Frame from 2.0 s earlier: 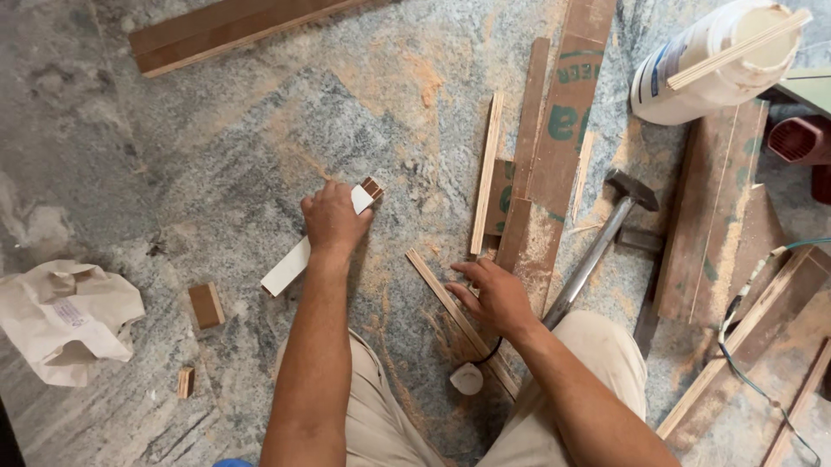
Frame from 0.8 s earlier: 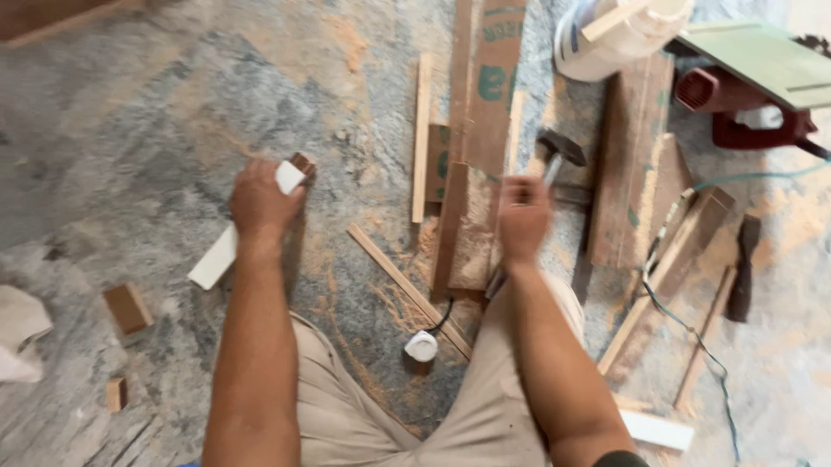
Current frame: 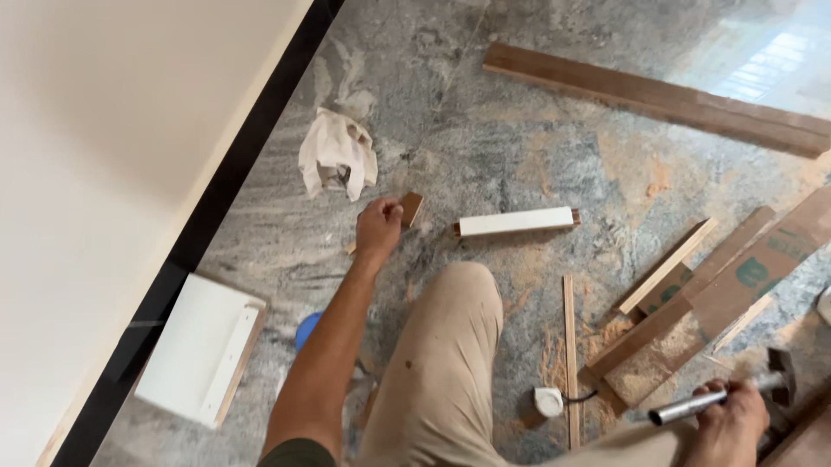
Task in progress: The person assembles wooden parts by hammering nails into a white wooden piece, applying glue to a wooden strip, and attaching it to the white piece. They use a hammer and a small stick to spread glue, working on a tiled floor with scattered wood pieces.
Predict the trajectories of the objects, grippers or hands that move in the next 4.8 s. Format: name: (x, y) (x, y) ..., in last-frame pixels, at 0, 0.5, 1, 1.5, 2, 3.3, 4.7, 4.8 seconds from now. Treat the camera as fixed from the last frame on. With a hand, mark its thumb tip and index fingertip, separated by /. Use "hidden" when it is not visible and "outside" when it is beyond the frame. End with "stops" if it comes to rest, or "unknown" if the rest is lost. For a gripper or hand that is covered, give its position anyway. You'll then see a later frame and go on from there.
metal-handled hammer: (734, 392) (726, 378) (700, 360) (704, 373) (702, 357) (693, 362) (708, 353) (709, 350)
small metal nail: hidden (424, 141) (432, 155) (443, 176) hidden hidden hidden (579, 202)
left hand: (398, 210)/(394, 205) (418, 143)/(421, 136) (423, 148)/(420, 143) (433, 172)/(440, 165) (401, 146)/(396, 136) (575, 179)/(579, 173) (581, 199)/(582, 196) (582, 201)/(585, 198)
right hand: (734, 370)/(736, 376) (717, 372)/(714, 386) (695, 361)/(692, 365) (706, 364)/(701, 369) (700, 358)/(690, 364) (694, 357)/(691, 362) (699, 356)/(705, 355) (691, 356)/(707, 353)

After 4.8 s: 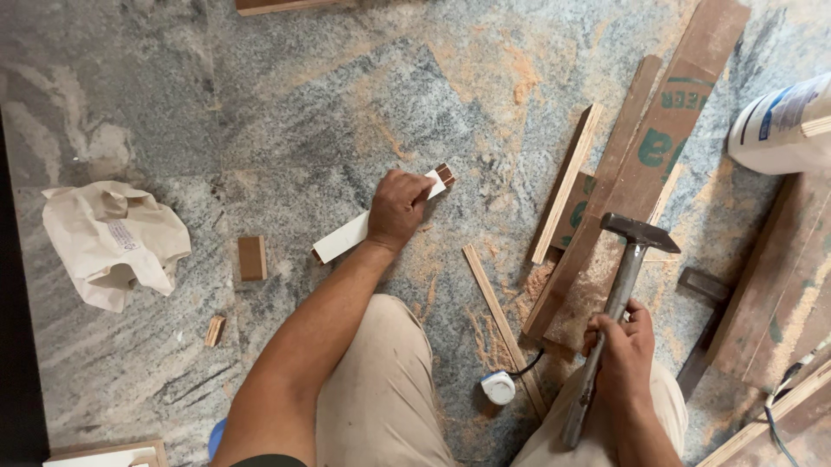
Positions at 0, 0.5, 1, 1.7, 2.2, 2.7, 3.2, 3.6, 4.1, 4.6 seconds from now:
metal-handled hammer: (613, 315) (512, 259) (493, 247) (487, 248) (517, 247) (515, 253) (509, 252) (494, 252) (495, 239) (501, 250)
left hand: (430, 187)/(432, 180) (431, 189)/(426, 162) (434, 190)/(424, 158) (432, 190)/(425, 165) (436, 215)/(419, 189) (432, 207)/(420, 193) (433, 207)/(420, 189) (432, 209)/(419, 195) (434, 208)/(419, 192) (434, 215)/(421, 198)
right hand: (600, 313)/(613, 295) (515, 287)/(521, 248) (498, 265)/(489, 232) (497, 268)/(495, 239) (520, 280)/(533, 238) (518, 277)/(531, 239) (511, 275)/(524, 239) (500, 276)/(497, 240) (505, 267)/(497, 233) (511, 276)/(507, 249)

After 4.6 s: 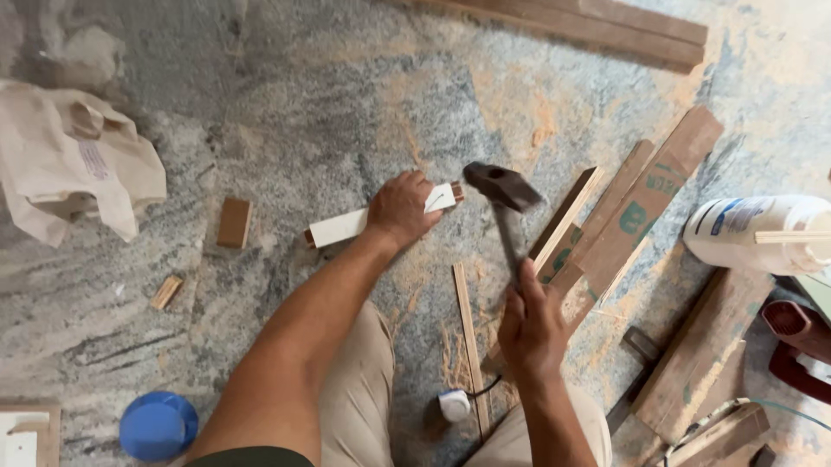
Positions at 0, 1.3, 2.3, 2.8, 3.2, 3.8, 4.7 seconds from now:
white laminated wooden piece: (383, 215) (382, 213) (375, 203) (376, 202) (370, 201) (369, 203) (360, 206)
metal-handled hammer: (515, 266) (521, 260) (523, 263) (512, 264) (503, 264) (466, 294) (466, 294)
thick plywood strip: (564, 227) (564, 227) (564, 227) (564, 227) (564, 227) (553, 217) (448, 170)
left hand: (438, 214)/(429, 195) (435, 213)/(425, 194) (425, 206)/(420, 176) (423, 204)/(418, 179) (420, 203)/(412, 178) (423, 206)/(416, 181) (409, 203)/(404, 183)
right hand: (510, 291)/(521, 265) (512, 286)/(526, 260) (513, 278)/(526, 247) (504, 280)/(517, 248) (498, 279)/(509, 250) (515, 241)/(537, 246) (432, 212)/(444, 180)

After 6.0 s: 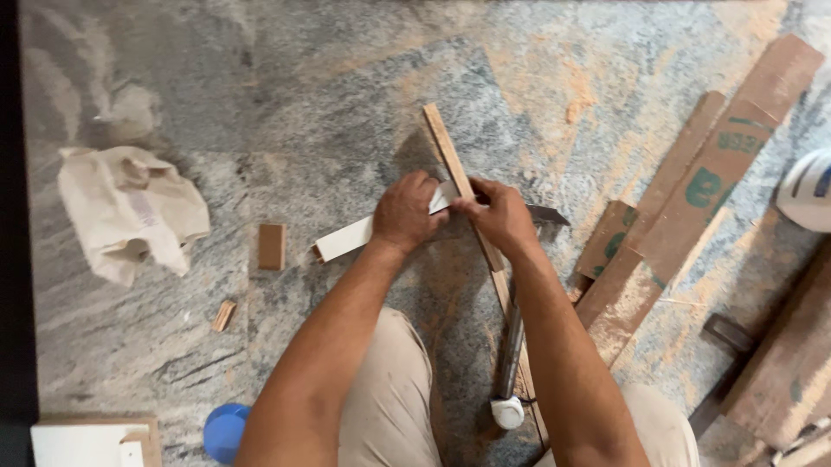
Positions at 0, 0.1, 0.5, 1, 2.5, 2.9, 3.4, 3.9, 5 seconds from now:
metal-handled hammer: (517, 305) (517, 305) (517, 305) (517, 305) (517, 305) (517, 305) (517, 305) (517, 305) (534, 275)
thick plywood strip: (464, 188) (462, 188) (460, 190) (463, 190) (524, 178) (582, 193) (464, 197) (461, 203) (428, 276)
right hand: (456, 200)/(469, 180) (456, 197)/(470, 189) (459, 198)/(473, 191) (459, 193)/(468, 187) (518, 189)/(525, 178) (560, 206)/(577, 188) (463, 200)/(469, 182) (471, 199)/(475, 186) (528, 302)/(551, 268)

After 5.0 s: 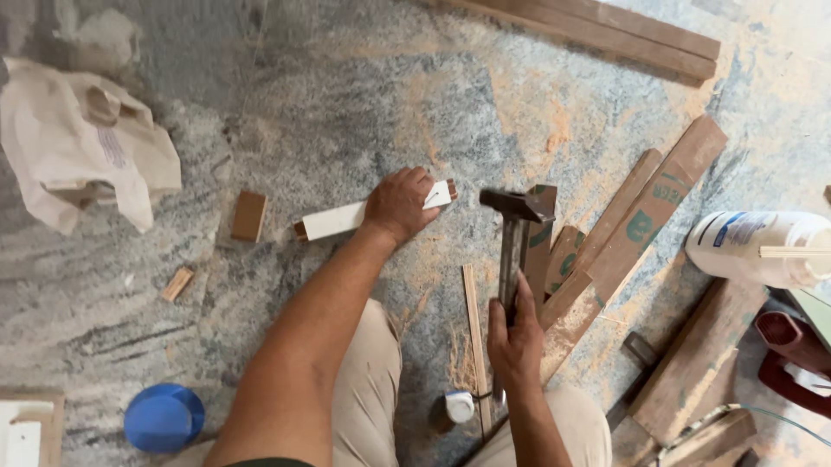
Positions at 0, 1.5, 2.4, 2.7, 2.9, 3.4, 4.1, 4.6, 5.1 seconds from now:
metal-handled hammer: (508, 279) (499, 279) (508, 291) (500, 276) (525, 276) (514, 288) (514, 271) (502, 339) (498, 342)
left hand: (435, 213)/(428, 191) (440, 212)/(429, 191) (430, 220)/(424, 188) (428, 219)/(419, 193) (430, 222)/(420, 198) (427, 220)/(418, 200) (427, 223)/(415, 200) (417, 218)/(410, 174) (332, 230)/(321, 203)
right hand: (495, 306)/(517, 276) (491, 298)/(512, 268) (500, 311)/(520, 278) (503, 300)/(516, 270) (515, 293)/(512, 278) (497, 285)/(507, 252) (498, 288)/(515, 262) (497, 346)/(512, 311) (490, 349)/(503, 310)

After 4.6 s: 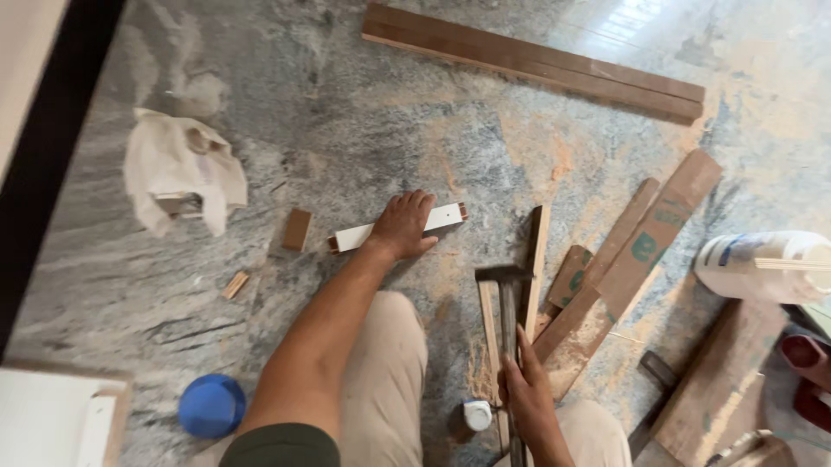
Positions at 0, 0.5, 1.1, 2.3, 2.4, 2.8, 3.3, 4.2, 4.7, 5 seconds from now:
white laminated wooden piece: (397, 227) (398, 221) (399, 221) (405, 212) (403, 214) (391, 217) (390, 219) (392, 223) (436, 200) (441, 196)
metal-handled hammer: (512, 350) (507, 350) (503, 350) (501, 346) (502, 342) (500, 338) (500, 336) (500, 343) (488, 340) (489, 341)
left hand: (434, 240)/(429, 202) (360, 249)/(351, 226) (360, 249)/(351, 230) (429, 232)/(414, 191) (457, 215)/(448, 181) (451, 211)/(444, 190) (446, 218)/(443, 195) (341, 253)/(334, 234) (391, 228)/(381, 212) (396, 223)/(385, 208)
right hand: (508, 360)/(522, 328) (501, 362)/(514, 326) (493, 356)/(507, 320) (490, 349)/(498, 336) (488, 350)/(497, 337) (490, 345)/(500, 331) (490, 344)/(501, 328) (487, 347)/(494, 336) (477, 344)/(487, 336) (476, 345)/(484, 338)

